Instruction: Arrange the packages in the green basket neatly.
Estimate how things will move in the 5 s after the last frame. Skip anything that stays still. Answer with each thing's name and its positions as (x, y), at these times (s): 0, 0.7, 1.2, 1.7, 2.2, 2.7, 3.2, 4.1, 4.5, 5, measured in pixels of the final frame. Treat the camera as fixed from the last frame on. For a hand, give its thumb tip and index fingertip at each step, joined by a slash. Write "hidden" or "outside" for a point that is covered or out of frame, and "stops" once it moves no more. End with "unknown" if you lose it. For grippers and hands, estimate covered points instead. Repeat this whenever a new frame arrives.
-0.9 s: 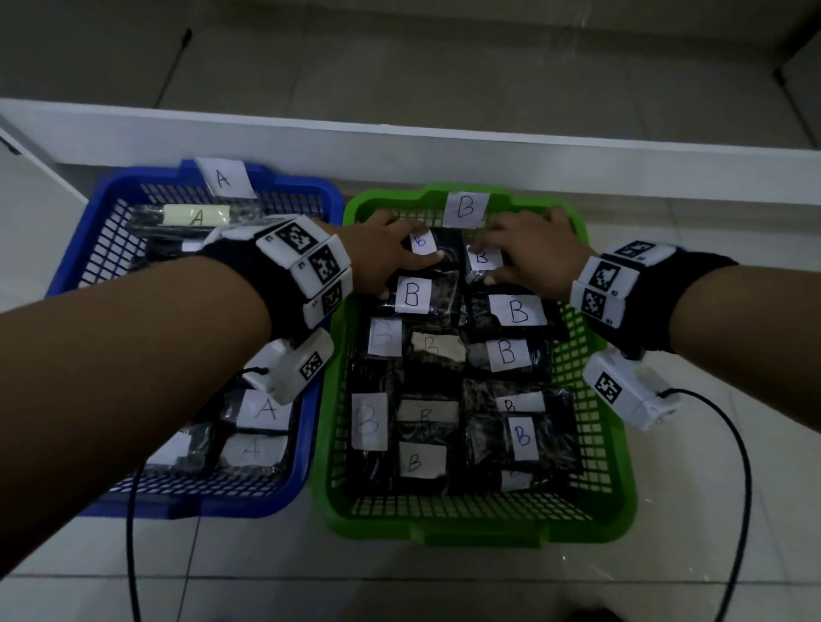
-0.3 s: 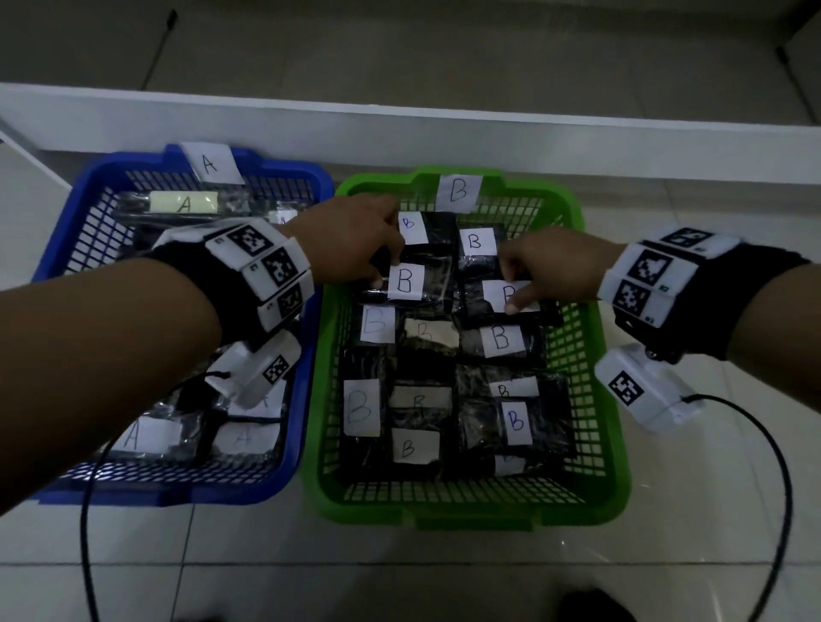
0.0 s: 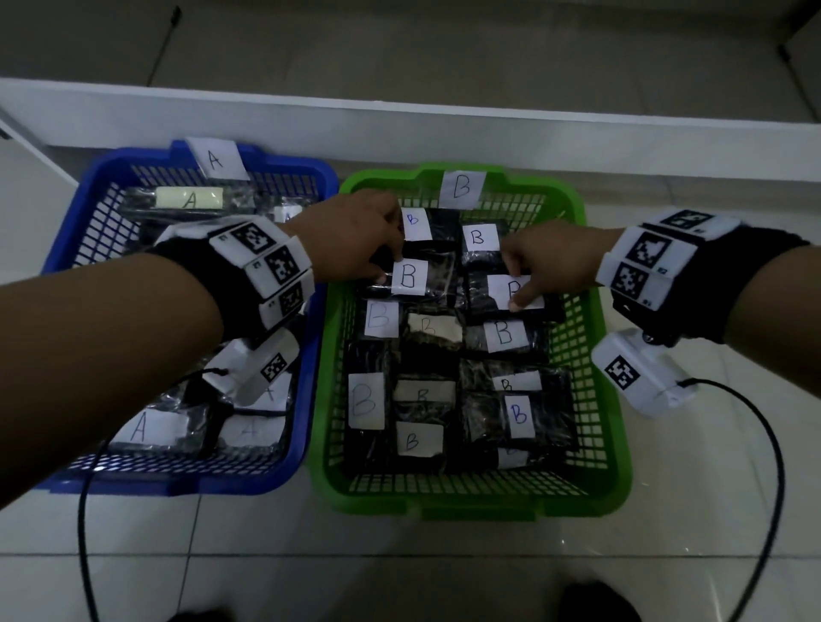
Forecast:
black package with small blue B label: (421, 226) (419, 228) (416, 183) (411, 186) (455, 232) (510, 204) (433, 269) (415, 274) stops
shiny black package with large black B label: (414, 277) (414, 277) (414, 277) (414, 277) (411, 282) (408, 209) (410, 227) (421, 225) (410, 228) (414, 229)
small black package with B label: (481, 242) (491, 244) (488, 245) (517, 243) stops
left hand: (384, 279)/(401, 251) (394, 252)/(404, 213) (393, 214)/(393, 158) (385, 212)/(381, 163) (428, 275)/(423, 210) (400, 241)/(398, 175) (387, 231)/(397, 203) (395, 302)/(418, 243) (398, 260)/(421, 215) (409, 264)/(421, 223)
right hand: (506, 304)/(519, 274) (495, 262)/(473, 228) (492, 265)/(470, 224) (527, 259)/(524, 221) (470, 262)/(461, 211) (524, 228)/(528, 188) (446, 306)/(438, 251) (464, 309)/(470, 270) (454, 293)/(446, 267) (482, 328)/(465, 263)

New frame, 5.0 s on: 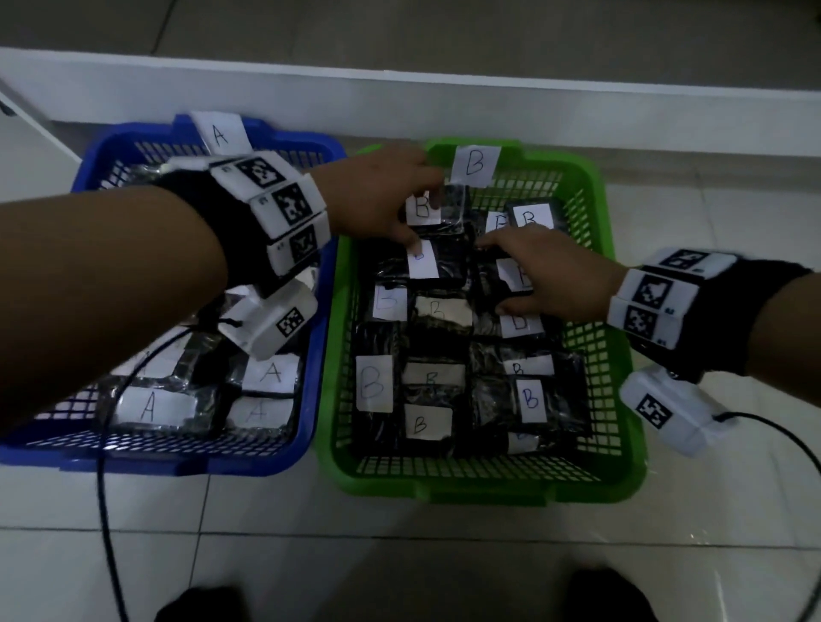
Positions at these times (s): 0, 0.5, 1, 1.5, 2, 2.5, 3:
left hand: (419, 244)/(432, 202) (405, 274)/(421, 229) (393, 265)/(423, 204) (398, 259)/(415, 212) (387, 349)/(389, 319) (411, 407)/(420, 329) (412, 404)/(437, 319)
right hand: (494, 312)/(477, 245) (500, 302)/(487, 247) (523, 281)/(515, 228) (518, 303)/(505, 237) (509, 336)/(509, 281) (520, 353)/(492, 337) (517, 336)/(486, 319)

